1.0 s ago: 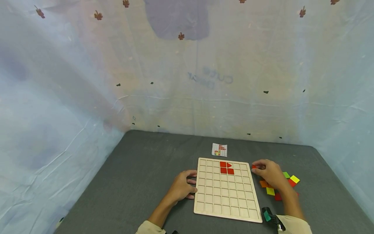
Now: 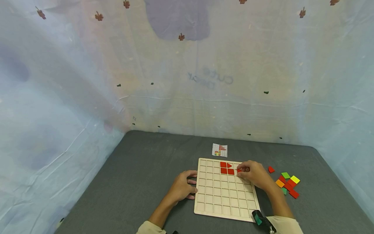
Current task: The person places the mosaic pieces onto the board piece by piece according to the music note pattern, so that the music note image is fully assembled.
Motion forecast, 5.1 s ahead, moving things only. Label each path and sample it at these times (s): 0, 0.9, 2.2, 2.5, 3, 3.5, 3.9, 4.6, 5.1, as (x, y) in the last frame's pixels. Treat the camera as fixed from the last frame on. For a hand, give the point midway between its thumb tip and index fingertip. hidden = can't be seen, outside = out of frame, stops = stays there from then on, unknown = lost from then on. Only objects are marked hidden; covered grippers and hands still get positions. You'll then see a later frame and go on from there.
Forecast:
red square tile: (294, 194) (294, 194) hidden hidden hidden (294, 194) (295, 193) (286, 187) (267, 183)
right hand: (235, 174) (235, 174) (255, 175) (267, 180) (283, 188) (292, 194) (293, 198) (284, 191) (265, 186)

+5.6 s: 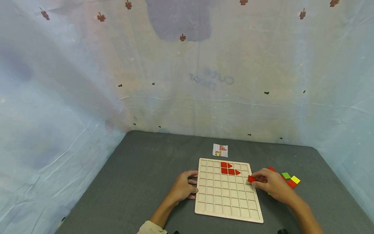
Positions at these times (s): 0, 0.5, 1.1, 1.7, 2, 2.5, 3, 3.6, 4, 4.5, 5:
red square tile: (251, 179) (236, 177) (228, 175) (225, 177) stops
right hand: (249, 182) (235, 180) (225, 177) (224, 179) (223, 179) (226, 178) (241, 176) (261, 174) (273, 175) (287, 180) (289, 183)

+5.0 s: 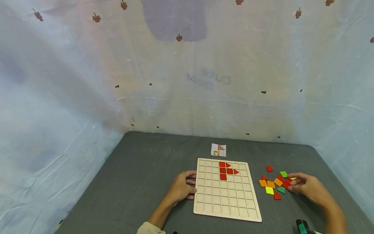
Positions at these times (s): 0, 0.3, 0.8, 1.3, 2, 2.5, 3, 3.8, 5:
red square tile: (289, 181) (289, 181) (290, 183) (289, 185) (287, 181) (276, 176) (266, 173) (245, 176) (233, 177)
right hand: (287, 182) (287, 182) (288, 183) (289, 186) (287, 183) (276, 178) (265, 175) (244, 178) (232, 179)

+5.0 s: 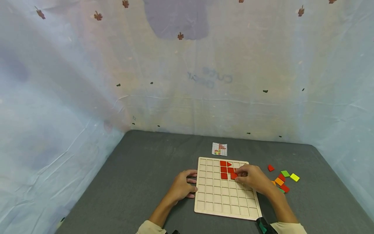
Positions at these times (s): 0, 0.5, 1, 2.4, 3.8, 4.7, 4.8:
right hand: (232, 178) (230, 178) (234, 177) (272, 177) (284, 185) stops

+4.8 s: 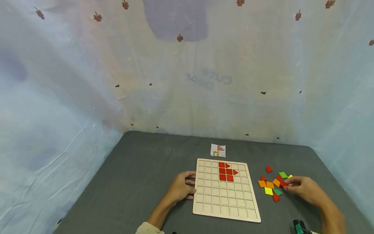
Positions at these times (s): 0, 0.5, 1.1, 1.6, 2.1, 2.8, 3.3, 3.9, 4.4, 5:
red square tile: (284, 185) (273, 179) (253, 176) (242, 177) (239, 178) stops
right hand: (282, 186) (270, 180) (250, 178) (240, 180) (237, 181) (238, 179) (249, 176) (256, 177) (259, 179) (258, 180)

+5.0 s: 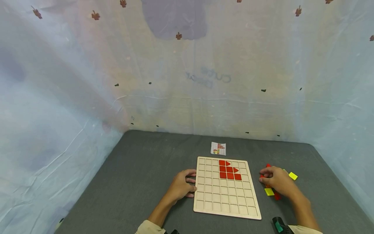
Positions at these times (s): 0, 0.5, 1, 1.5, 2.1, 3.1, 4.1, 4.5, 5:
red triangular tile: (262, 175) (260, 175) (252, 174) (246, 175) stops
right hand: (258, 178) (255, 177) (247, 177) (241, 178) (243, 179) (251, 175) (276, 176) (278, 180) (279, 181)

